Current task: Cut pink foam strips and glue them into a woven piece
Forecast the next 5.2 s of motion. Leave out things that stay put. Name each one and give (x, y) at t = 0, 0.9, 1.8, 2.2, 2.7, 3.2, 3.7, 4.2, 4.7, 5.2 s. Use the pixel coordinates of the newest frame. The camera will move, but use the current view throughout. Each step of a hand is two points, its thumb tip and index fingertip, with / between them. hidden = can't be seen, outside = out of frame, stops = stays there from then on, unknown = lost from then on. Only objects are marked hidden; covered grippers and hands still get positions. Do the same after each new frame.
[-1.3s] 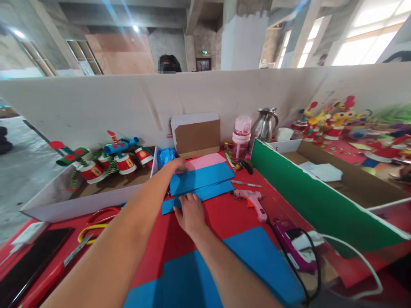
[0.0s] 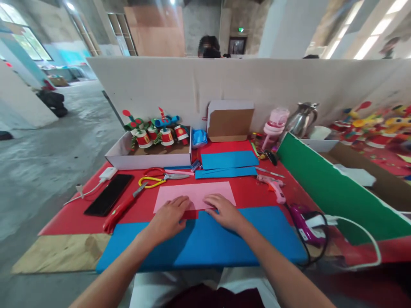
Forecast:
pink foam sheet: (195, 196) (205, 203) (207, 203) (208, 203) (208, 202) (209, 201) (206, 203) (205, 202) (206, 200) (209, 200)
left hand: (181, 218)/(192, 203) (173, 211)/(179, 213) (171, 201)/(168, 209) (171, 199)/(169, 206) (172, 199)/(169, 206) (172, 199)/(169, 206) (173, 201)/(169, 207) (173, 200)/(169, 208) (174, 199)/(170, 206) (176, 201)/(197, 195)
right hand: (204, 210)/(199, 201) (233, 210)/(228, 211) (237, 198)/(245, 205) (237, 195)/(245, 204) (236, 195)/(245, 203) (237, 195)/(242, 202) (238, 197)/(241, 201) (237, 196)/(240, 201) (238, 194)/(240, 198) (236, 194)/(222, 186)

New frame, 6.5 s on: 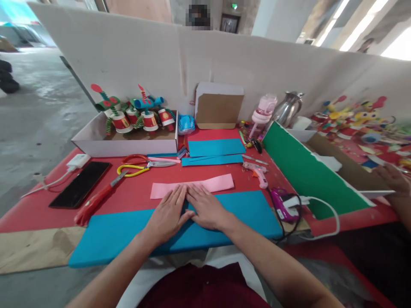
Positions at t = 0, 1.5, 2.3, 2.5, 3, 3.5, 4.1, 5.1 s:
left hand: (193, 212)/(190, 186) (188, 211)/(179, 189) (191, 201)/(185, 182) (174, 204)/(168, 184) (166, 205)/(159, 184) (167, 207)/(158, 183) (166, 208)/(158, 183) (173, 197)/(185, 189)
right hand: (184, 212)/(182, 190) (186, 211)/(186, 188) (189, 206)/(184, 192) (196, 201)/(194, 186) (214, 197)/(218, 177) (216, 200)/(222, 177) (214, 201)/(224, 177) (192, 187)/(187, 187)

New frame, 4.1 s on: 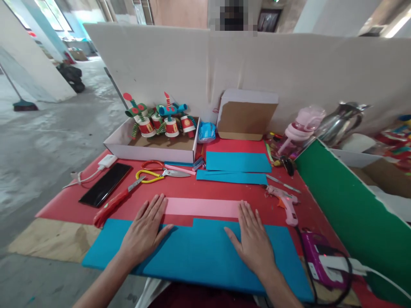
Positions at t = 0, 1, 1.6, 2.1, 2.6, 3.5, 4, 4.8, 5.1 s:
pink foam sheet: (202, 208) (204, 208) (204, 208) (208, 204) (202, 207) (215, 200) stops
red utility knife: (119, 200) (119, 200) (119, 200) (119, 200) (119, 200) (119, 200) (120, 196) (146, 194) (147, 193)
left hand: (173, 225)/(169, 197) (181, 215)/(196, 207) (152, 186)/(159, 182) (161, 211)/(177, 197) (152, 217)/(173, 201) unknown
right hand: (225, 229)/(240, 203) (202, 208)/(197, 206) (194, 215)/(192, 204) (168, 223)/(177, 191) (193, 232)/(199, 204) (192, 199)/(194, 184) (192, 200)/(196, 182) (190, 201)/(194, 184) unknown

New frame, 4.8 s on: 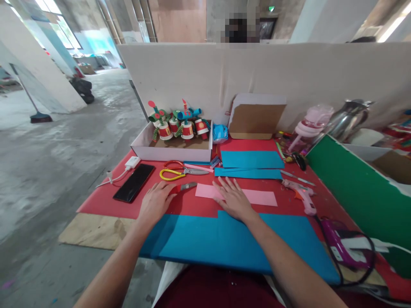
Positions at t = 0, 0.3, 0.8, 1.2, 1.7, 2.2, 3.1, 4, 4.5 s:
red utility knife: (175, 190) (175, 189) (176, 188) (175, 187) (177, 189) (177, 192) (178, 198) (180, 201) (176, 197)
left hand: (174, 191)/(176, 186) (173, 191)/(176, 185) (173, 190)/(176, 183) (173, 190)/(176, 183) (174, 191)/(177, 184) (175, 194)/(179, 188) (175, 198)/(184, 193) (179, 200)/(186, 194) (172, 197)/(181, 192)

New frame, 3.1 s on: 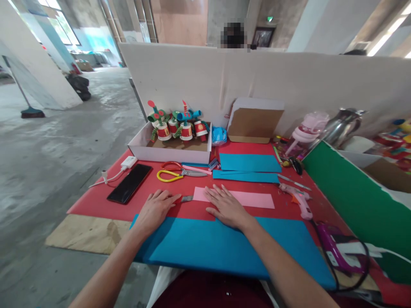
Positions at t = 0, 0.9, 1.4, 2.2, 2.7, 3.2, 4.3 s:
right hand: (204, 209)/(202, 191) (203, 210)/(201, 191) (194, 208)/(195, 186) (206, 216)/(205, 193) (205, 216)/(204, 195) stops

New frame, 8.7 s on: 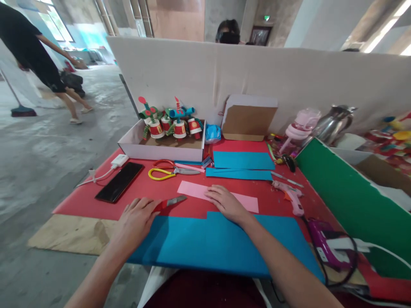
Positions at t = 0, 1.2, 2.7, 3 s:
red utility knife: (162, 205) (161, 204) (177, 199) (179, 200)
left hand: (154, 208)/(159, 202) (155, 207)/(160, 201) (173, 199)/(180, 194) (175, 200)/(182, 194)

